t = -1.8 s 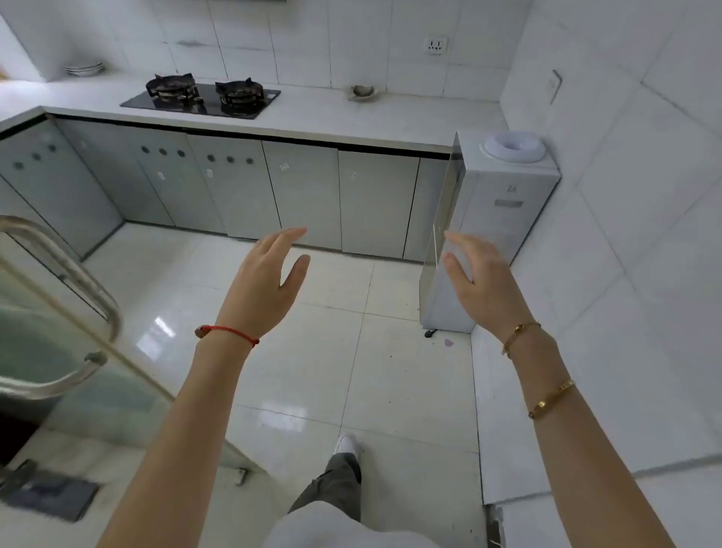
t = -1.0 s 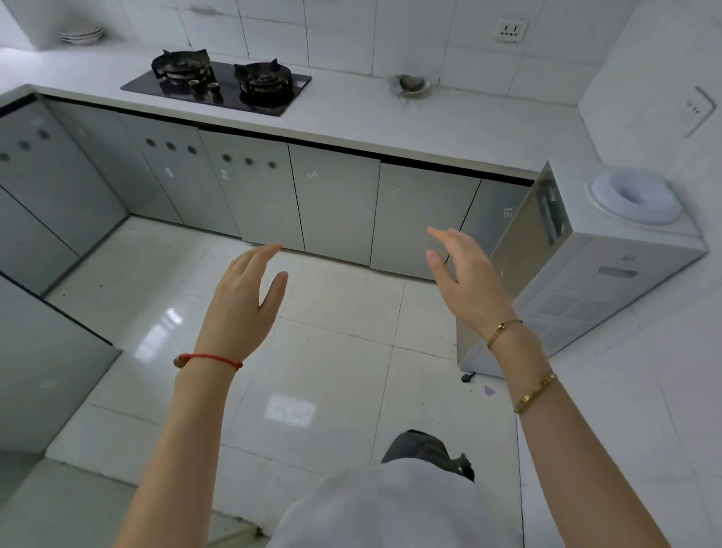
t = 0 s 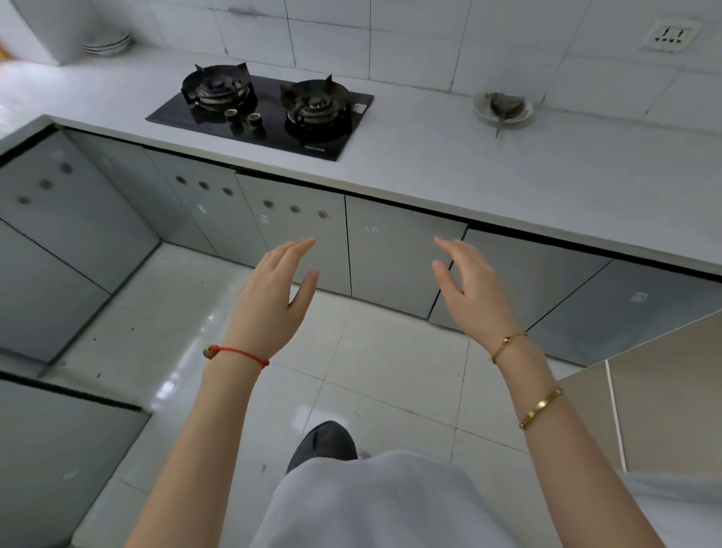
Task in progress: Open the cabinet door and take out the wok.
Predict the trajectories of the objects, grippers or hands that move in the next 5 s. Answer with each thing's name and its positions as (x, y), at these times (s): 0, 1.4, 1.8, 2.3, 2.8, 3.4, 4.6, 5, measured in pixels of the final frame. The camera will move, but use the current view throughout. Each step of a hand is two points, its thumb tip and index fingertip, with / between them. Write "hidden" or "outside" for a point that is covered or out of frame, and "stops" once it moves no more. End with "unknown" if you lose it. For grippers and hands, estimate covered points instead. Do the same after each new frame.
grey cabinet door with black trim: (519, 288) (519, 288) (519, 288) (519, 288) (519, 288) (519, 288) (495, 296) (503, 312)
left hand: (314, 272)/(310, 241) (395, 152)/(406, 141) (408, 185)/(418, 176) (416, 246)/(423, 237) (415, 268)/(422, 258) (441, 256)/(447, 244) (455, 275)/(461, 268) (468, 307)/(466, 302)
right hand: (438, 262)/(437, 242) (458, 171)/(468, 165) (470, 199)/(477, 194) (454, 255)/(460, 249) (445, 273)/(451, 267) (478, 235)/(475, 232) (470, 243)/(471, 254) (484, 275)/(484, 292)

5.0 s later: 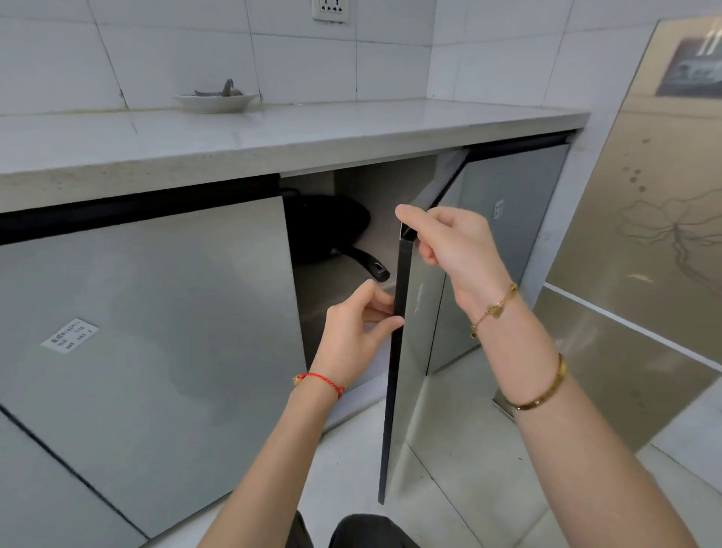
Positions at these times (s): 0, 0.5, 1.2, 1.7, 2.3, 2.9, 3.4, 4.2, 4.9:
grey cabinet door with black trim: (422, 316) (467, 318) (515, 307) (527, 302) (523, 300) (535, 293) stops
left hand: (400, 320)/(391, 314) (499, 340)/(486, 324) (644, 323)/(631, 311) (655, 345)/(662, 296) (625, 338)/(628, 290) (435, 315)/(431, 289) (362, 277)/(351, 270) (354, 249)/(364, 253) (365, 259)/(373, 258)
right hand: (396, 208)/(423, 240) (528, 224)/(532, 216) (718, 217)/(702, 211) outside outside (523, 259)/(518, 248) (393, 246)/(393, 243) (351, 263)/(359, 271) (365, 276)/(368, 279)

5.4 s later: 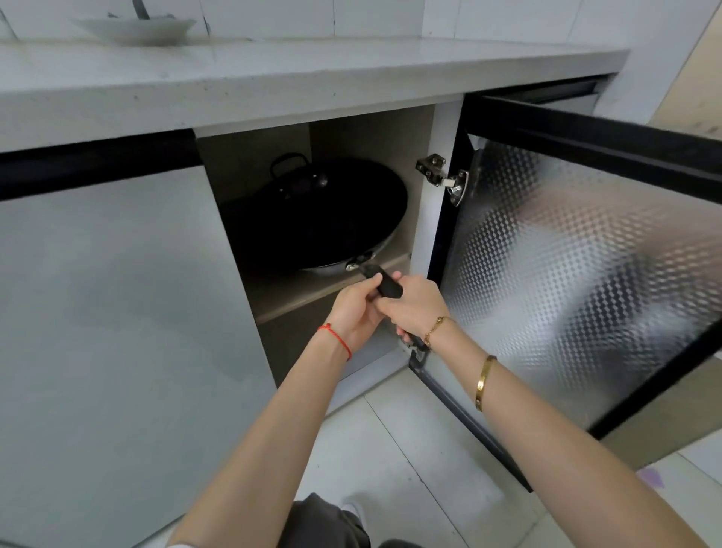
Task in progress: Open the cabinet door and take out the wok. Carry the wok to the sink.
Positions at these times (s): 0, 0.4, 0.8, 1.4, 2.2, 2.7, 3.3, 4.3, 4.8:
black wok: (322, 215) (357, 184) (406, 137) hidden hidden hidden hidden hidden hidden
left hand: (380, 278)/(397, 285) (419, 292)/(439, 296) (497, 354)/(537, 353) unknown
right hand: (385, 303)/(389, 307) (421, 311)/(426, 320) (488, 382)/(505, 400) unknown

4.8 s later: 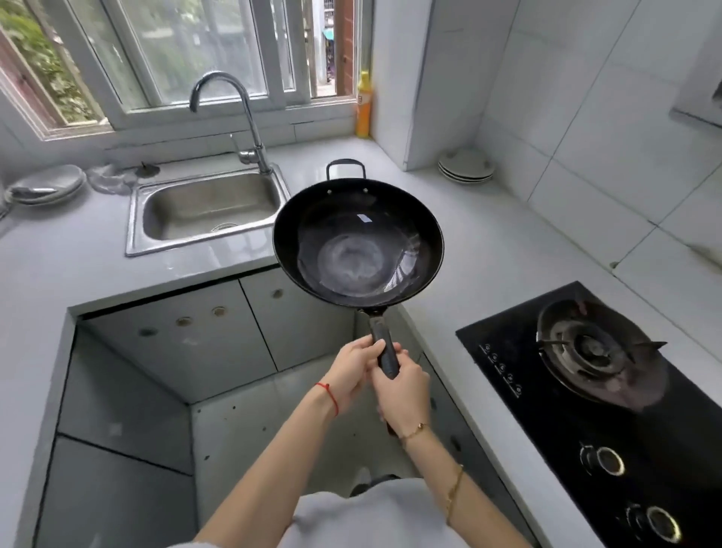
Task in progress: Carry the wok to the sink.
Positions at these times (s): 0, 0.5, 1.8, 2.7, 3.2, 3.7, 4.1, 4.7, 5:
black wok: (358, 242) (353, 172) (334, 138) stops
left hand: (385, 344)/(396, 345) (380, 243)/(390, 245) (358, 192)/(364, 190) (354, 195)/(357, 199) (338, 199)/(337, 204) (337, 196)/(338, 200) (350, 189)/(350, 197) (358, 196)/(360, 201) (356, 197)/(359, 200)
right hand: (373, 357)/(377, 359) (371, 254)/(375, 259) (351, 197)/(356, 202) (351, 201)/(358, 208) (373, 194)/(379, 206) (377, 187)/(380, 197) (355, 190)/(364, 198) (350, 202)/(350, 207) (349, 202)/(348, 206)

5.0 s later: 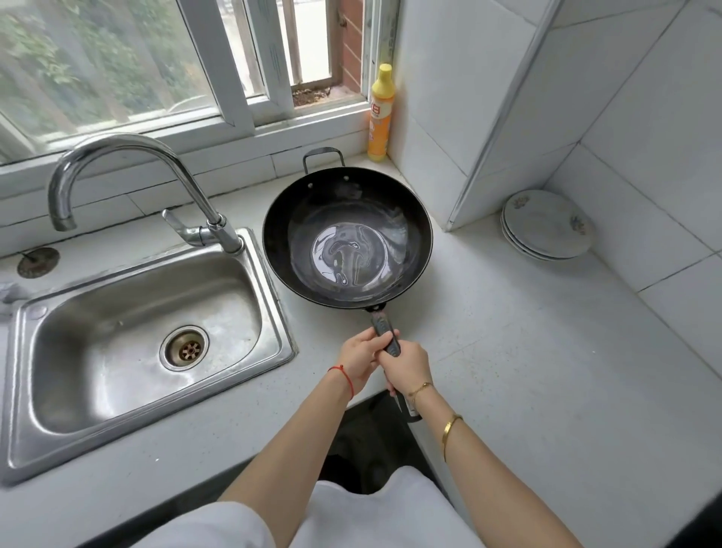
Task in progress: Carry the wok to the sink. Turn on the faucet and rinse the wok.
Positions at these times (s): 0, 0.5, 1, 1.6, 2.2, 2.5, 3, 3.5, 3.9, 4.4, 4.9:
black wok: (347, 237) (332, 259) (282, 312) (241, 344) (132, 405) (96, 388) (73, 349) (93, 338) (97, 341) (103, 338) (104, 332)
left hand: (391, 340)/(393, 333) (381, 359)/(383, 349) (352, 414)/(355, 398) (295, 468)/(306, 450) (194, 544)/(214, 518) (161, 515)/(179, 497) (148, 453)/(165, 436) (161, 438)/(176, 423) (166, 441)/(181, 427) (170, 441)/(186, 429) (170, 440)/(180, 427)
right hand: (379, 349)/(379, 361) (368, 371)/(371, 381) (342, 424)/(346, 435) (287, 474)/(287, 489) outside (153, 529)/(155, 542) (138, 468)/(142, 483) (150, 459)/(156, 465) (156, 463)/(165, 471) (196, 336)/(197, 348) (168, 234)/(176, 222)

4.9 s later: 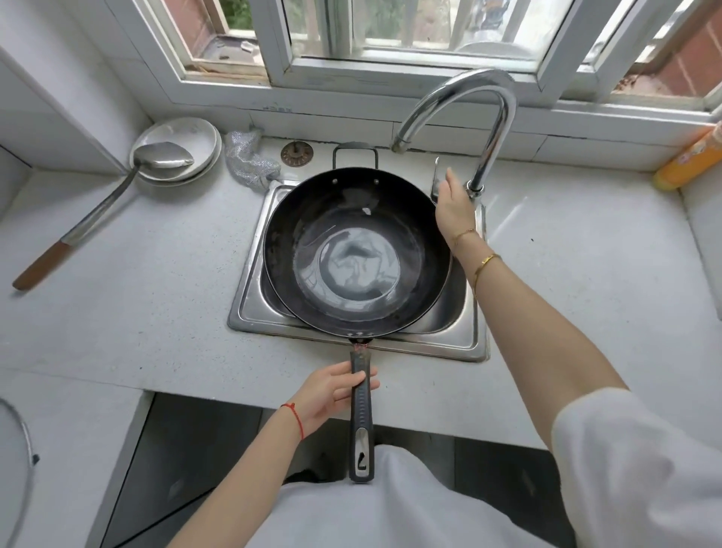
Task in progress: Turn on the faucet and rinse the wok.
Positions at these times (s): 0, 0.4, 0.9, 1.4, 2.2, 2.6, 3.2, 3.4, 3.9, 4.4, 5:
black wok: (358, 252) (358, 251) (359, 252) (358, 252) (355, 252) (356, 254) (346, 256) (347, 255) (346, 258) (340, 248) (344, 256)
left hand: (363, 374)/(371, 366) (364, 375)/(370, 363) (363, 377)/(370, 364) (363, 376)/(369, 363) (364, 375)/(369, 364) (365, 374)/(373, 366) (357, 361)/(372, 368) (361, 361)/(375, 367) (363, 364)/(370, 371) (367, 369)/(368, 373) (375, 369)/(380, 377)
right hand: (443, 185)/(446, 174) (435, 182)/(438, 169) (435, 180)/(436, 169) (429, 178)/(429, 167) (432, 187)/(417, 195) (410, 282)/(412, 304) (350, 383)/(346, 398) (348, 401)/(345, 409) (346, 394)/(346, 401) (345, 402)/(347, 416) (353, 403)/(358, 402)

